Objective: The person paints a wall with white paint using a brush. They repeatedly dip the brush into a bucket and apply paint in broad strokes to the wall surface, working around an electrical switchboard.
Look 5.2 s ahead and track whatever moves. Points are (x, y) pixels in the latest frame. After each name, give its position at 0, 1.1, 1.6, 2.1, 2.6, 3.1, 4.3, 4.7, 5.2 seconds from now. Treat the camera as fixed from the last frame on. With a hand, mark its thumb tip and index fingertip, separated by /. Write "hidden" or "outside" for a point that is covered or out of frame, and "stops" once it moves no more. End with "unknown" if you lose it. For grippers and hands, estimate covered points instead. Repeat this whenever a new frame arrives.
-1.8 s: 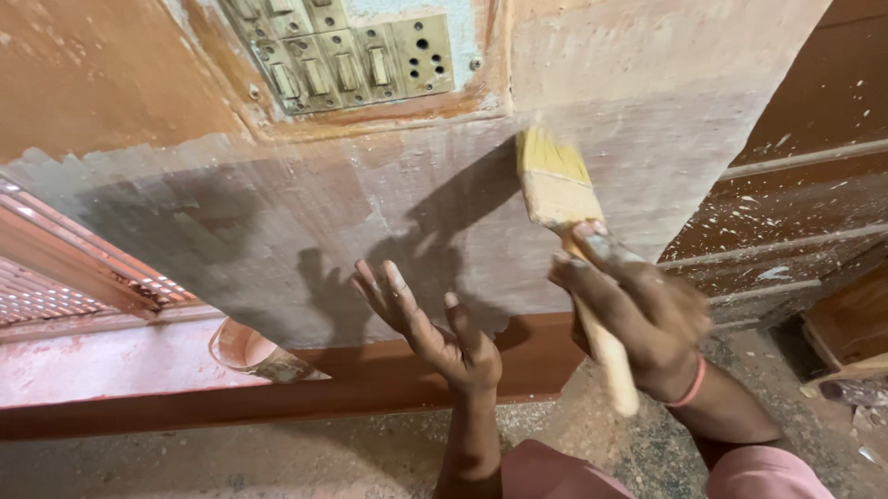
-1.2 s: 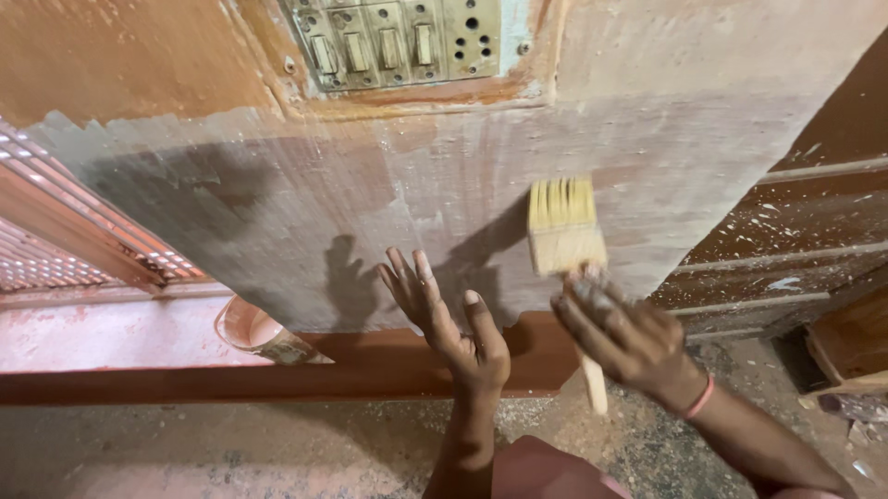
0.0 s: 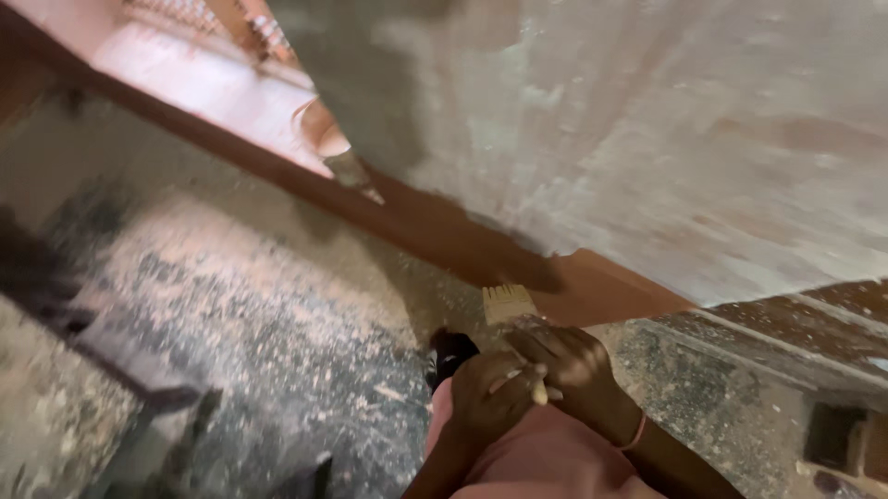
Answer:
wooden-handled paintbrush: (515, 322) (353, 123) (337, 120) (341, 135) (335, 128) (362, 150) (351, 141) (351, 159) (326, 170)
left hand: (542, 387)/(541, 376) (341, 112)/(335, 86) (315, 121)/(317, 110) (330, 166)/(326, 147) (309, 155)/(311, 168) (360, 175)/(372, 185) (343, 173)/(337, 147) (342, 192)/(335, 171) (337, 220)/(322, 204)
right hand: (522, 360)/(516, 333) (401, 263)/(414, 244) (397, 269)/(412, 251) (402, 273)/(415, 254) (415, 275)/(422, 256) (381, 190)/(385, 161) (383, 203)/(389, 183) (386, 215)/(394, 195) (419, 230)/(425, 203)

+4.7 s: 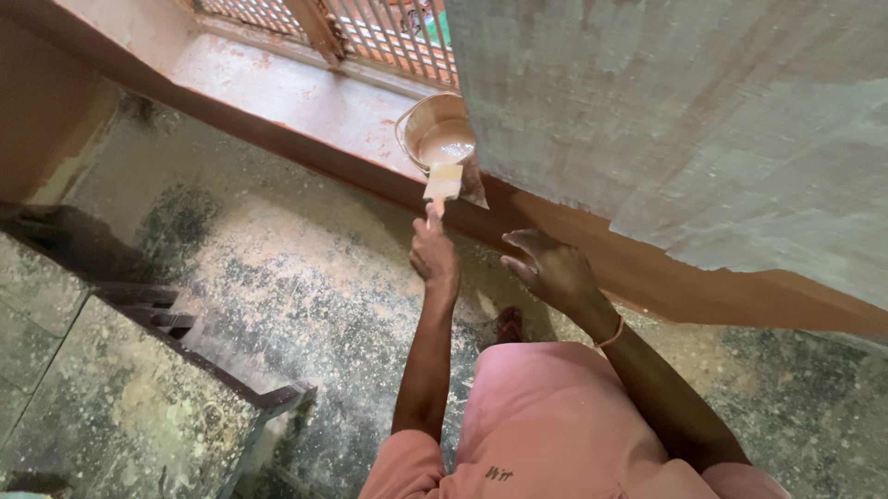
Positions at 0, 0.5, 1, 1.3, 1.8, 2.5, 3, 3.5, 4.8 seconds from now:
wooden-handled paintbrush: (441, 191) (442, 222) (719, 277) (819, 308) outside (841, 72) outside outside (812, 66)
left hand: (434, 227)/(425, 206) (461, 277)/(439, 257) (666, 358)/(663, 321) (768, 400)/(765, 364) (808, 399)/(800, 340) (660, 119)/(614, 18) (664, 125)/(639, 22) (697, 138)/(678, 40) (611, 120)/(606, 27)
right hand: (507, 262)/(510, 238) (559, 285)/(566, 257) (670, 320)/(701, 306) (755, 342)/(795, 331) (879, 318)/outside (866, 143)/outside outside outside (817, 128)/(849, 123)

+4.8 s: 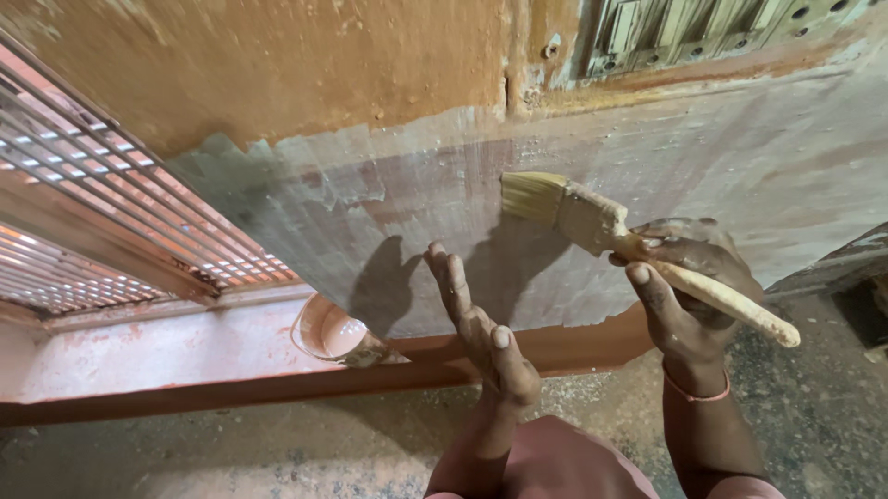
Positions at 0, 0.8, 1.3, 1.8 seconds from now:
wooden-handled paintbrush: (601, 225) (743, 213) (865, 233) (587, 269)
left hand: (496, 326)/(451, 258) (568, 330)/(520, 258) (586, 339)/(542, 268) (542, 340)/(496, 273)
right hand: (633, 264)/(649, 253) (773, 262)/(792, 249) outside (620, 308)/(632, 297)

